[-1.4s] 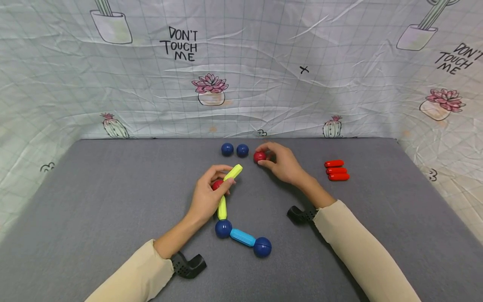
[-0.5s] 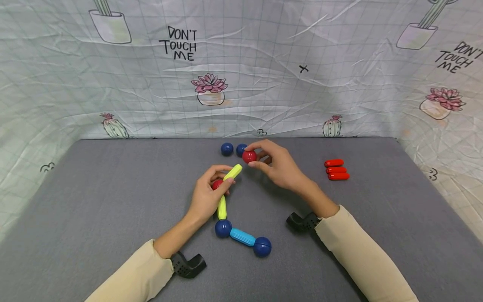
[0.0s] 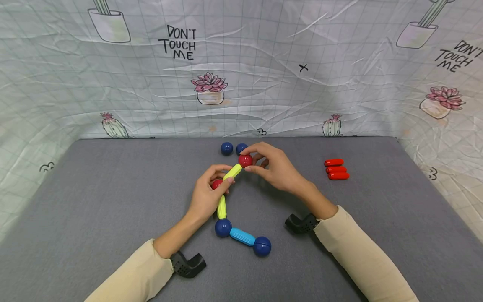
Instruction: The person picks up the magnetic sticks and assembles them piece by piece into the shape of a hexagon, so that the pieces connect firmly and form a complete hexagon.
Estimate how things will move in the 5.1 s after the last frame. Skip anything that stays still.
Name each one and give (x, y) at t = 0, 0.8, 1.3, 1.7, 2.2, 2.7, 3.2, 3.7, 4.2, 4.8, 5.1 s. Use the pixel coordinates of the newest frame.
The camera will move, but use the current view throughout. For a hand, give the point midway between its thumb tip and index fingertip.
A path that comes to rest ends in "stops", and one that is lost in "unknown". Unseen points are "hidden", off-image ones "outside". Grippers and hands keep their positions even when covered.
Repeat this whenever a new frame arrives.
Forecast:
chain of magnetic sticks and balls: (222, 209) (223, 218) (222, 223) stops
red magnetic ball: (245, 160) (238, 165) (232, 169) stops
red magnetic stick: (339, 176) (339, 176) (339, 176) (339, 176) (339, 176) (339, 176) (339, 176) (340, 178) (340, 179) (323, 173) (307, 169)
right hand: (242, 162) (235, 165) (230, 170) (251, 168) (302, 170) (341, 175) (344, 177) (341, 180) (341, 181) (324, 176) (308, 171)

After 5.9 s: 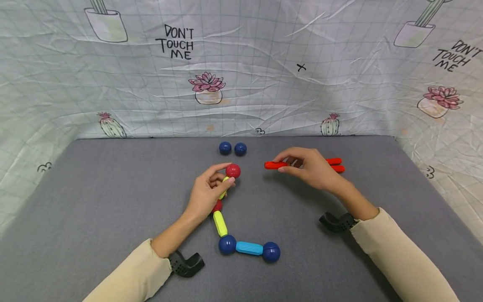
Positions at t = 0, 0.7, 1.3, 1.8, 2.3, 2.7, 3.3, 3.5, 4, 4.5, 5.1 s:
red magnetic ball: (233, 171) (233, 171) (232, 172) (221, 172) (215, 173) (212, 174) stops
red magnetic stick: (276, 165) (258, 166) (250, 168) (237, 167) (232, 167) (230, 169) stops
dark blue magnetic ball: (240, 149) (240, 149) (240, 149) (240, 149) (240, 149) (240, 149) (240, 149) (240, 149) (245, 159) (255, 165) (257, 164)
left hand: (232, 173) (232, 173) (231, 174) (226, 171) (222, 171) (221, 172) (225, 172) stops
right hand: (276, 167) (258, 168) (250, 169) (238, 167) (231, 168) (230, 171) (241, 153) (239, 154) (241, 160) (251, 165) (251, 166)

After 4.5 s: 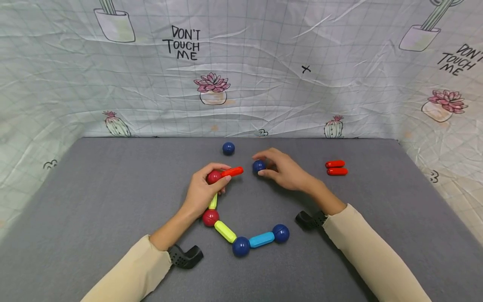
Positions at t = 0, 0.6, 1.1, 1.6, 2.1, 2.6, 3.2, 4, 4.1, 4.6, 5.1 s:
chain of magnetic sticks and balls: (225, 232) (225, 232) (225, 232) (225, 231) (225, 235) (223, 245) (231, 248) (231, 240) (232, 240) (231, 235) (230, 231)
red magnetic ball: (214, 177) (214, 177) (214, 177) (213, 177) (210, 179) (207, 196) (211, 200) (208, 196) (208, 195) (205, 193) (202, 191)
red magnetic stick: (232, 172) (232, 172) (233, 172) (231, 171) (228, 174) (221, 178) (225, 180) (217, 173) (217, 172) (211, 170) (206, 168)
dark blue magnetic ball: (259, 166) (260, 164) (252, 166) (248, 167) (245, 167) (233, 172) (236, 172) (225, 164) (224, 163) (218, 159) (210, 156)
left hand: (229, 173) (229, 174) (229, 173) (228, 173) (226, 174) (226, 174) (231, 175) (222, 166) (221, 165) (214, 162) (207, 158)
right hand: (254, 166) (254, 167) (246, 170) (244, 169) (241, 169) (232, 171) (297, 167) (336, 171) stops

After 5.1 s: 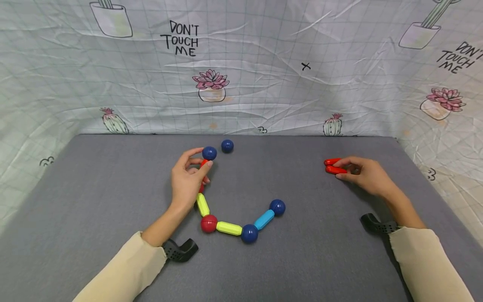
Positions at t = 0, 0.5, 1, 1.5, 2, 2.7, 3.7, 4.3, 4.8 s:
chain of magnetic sticks and balls: (229, 228) (229, 229) (229, 230) (230, 231) (231, 232) (231, 231) (237, 240) stops
red magnetic ball: (201, 189) (202, 190) hidden hidden hidden hidden (193, 209) (192, 215) (192, 216)
red magnetic stick: (205, 165) (210, 167) (213, 170) (215, 173) (215, 173) (215, 173) (201, 195) (199, 199) (199, 199)
red magnetic stick: (337, 170) (323, 168) (295, 173) (274, 172) (256, 169) (246, 165) (229, 168) (224, 169) (224, 170)
dark blue magnetic ball: (209, 154) (217, 157) (224, 161) (227, 163) (227, 164) (227, 164) (211, 172) (206, 174) (206, 175)
left hand: (206, 156) (212, 159) (220, 164) (222, 167) (223, 166) (222, 166) (218, 171) stops
right hand: (336, 172) (321, 170) (294, 176) (272, 175) (252, 170) (243, 167) (229, 168) (228, 160) (234, 148)

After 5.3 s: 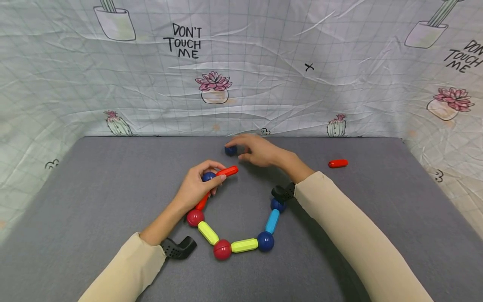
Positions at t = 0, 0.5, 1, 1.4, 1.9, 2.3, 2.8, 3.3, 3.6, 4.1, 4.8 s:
dark blue magnetic ball: (231, 149) (241, 159) (251, 161) (251, 164) (249, 165) (246, 166) stops
right hand: (231, 152) (235, 162) (244, 165) (245, 167) (246, 166) (242, 168) (240, 169) (239, 170) (241, 169) (287, 160) (336, 164)

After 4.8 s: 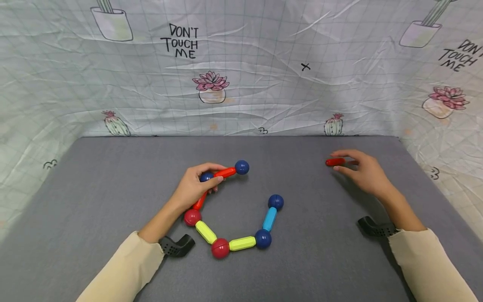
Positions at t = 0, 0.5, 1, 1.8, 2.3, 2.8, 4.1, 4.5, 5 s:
red magnetic stick: (335, 162) (335, 163) (335, 163) (308, 160) (283, 164) (264, 171) (258, 183) (258, 186) (260, 188)
dark blue magnetic ball: (241, 168) (243, 169) (242, 169) (242, 169) (242, 169) (243, 169) (244, 175) (246, 176) (248, 178)
right hand: (332, 163) (335, 166) (335, 163) (308, 160) (283, 163) (264, 170) (255, 183) (257, 185) (258, 188)

